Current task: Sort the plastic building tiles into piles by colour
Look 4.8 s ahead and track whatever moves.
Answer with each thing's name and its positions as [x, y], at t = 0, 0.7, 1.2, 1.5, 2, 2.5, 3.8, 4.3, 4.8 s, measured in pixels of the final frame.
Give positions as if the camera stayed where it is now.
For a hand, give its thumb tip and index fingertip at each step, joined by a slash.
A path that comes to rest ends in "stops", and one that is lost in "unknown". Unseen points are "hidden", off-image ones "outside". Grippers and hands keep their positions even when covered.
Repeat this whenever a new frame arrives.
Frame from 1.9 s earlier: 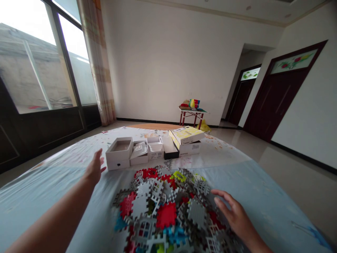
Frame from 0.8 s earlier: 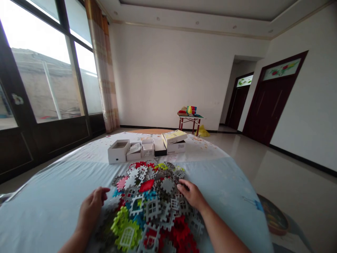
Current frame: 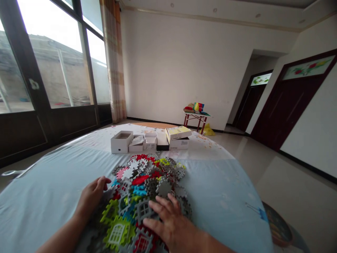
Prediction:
heap of plastic building tiles: [146, 205] [146, 206] [147, 202] [145, 203] [150, 192] [147, 192] [143, 187] [139, 188] [139, 188]
left hand: [106, 177]/[110, 184] [108, 176]/[114, 182] [108, 177]/[114, 182] [104, 176]/[112, 181] [99, 176]/[108, 179] [99, 176]/[107, 179] [93, 178]/[101, 180] [91, 172]/[97, 173] [95, 169]/[103, 170]
right hand: outside/[147, 220] [146, 221]/[147, 194] [121, 246]/[122, 213] [123, 208]/[126, 190] [100, 249]/[105, 223] outside/[162, 206] [186, 175]/[188, 171] [182, 166]/[182, 164] [176, 162]/[178, 158]

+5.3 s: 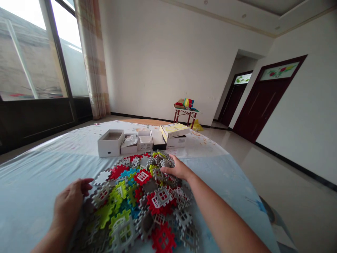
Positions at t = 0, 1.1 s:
heap of plastic building tiles: [138, 198] [133, 205]
right hand: [164, 170]/[169, 155] [141, 182]/[138, 168]

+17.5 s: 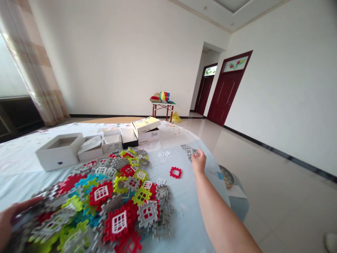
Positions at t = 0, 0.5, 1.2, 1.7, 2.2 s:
right hand: [194, 154]/[198, 149] [154, 177]/[153, 174] [162, 162]/[162, 161] [162, 173]/[160, 170] [161, 186]/[159, 181]

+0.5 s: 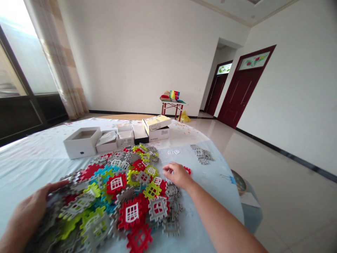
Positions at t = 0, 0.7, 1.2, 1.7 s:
right hand: [164, 173]/[163, 170] [171, 159]/[172, 158] [171, 170]/[170, 167] [170, 183]/[169, 178]

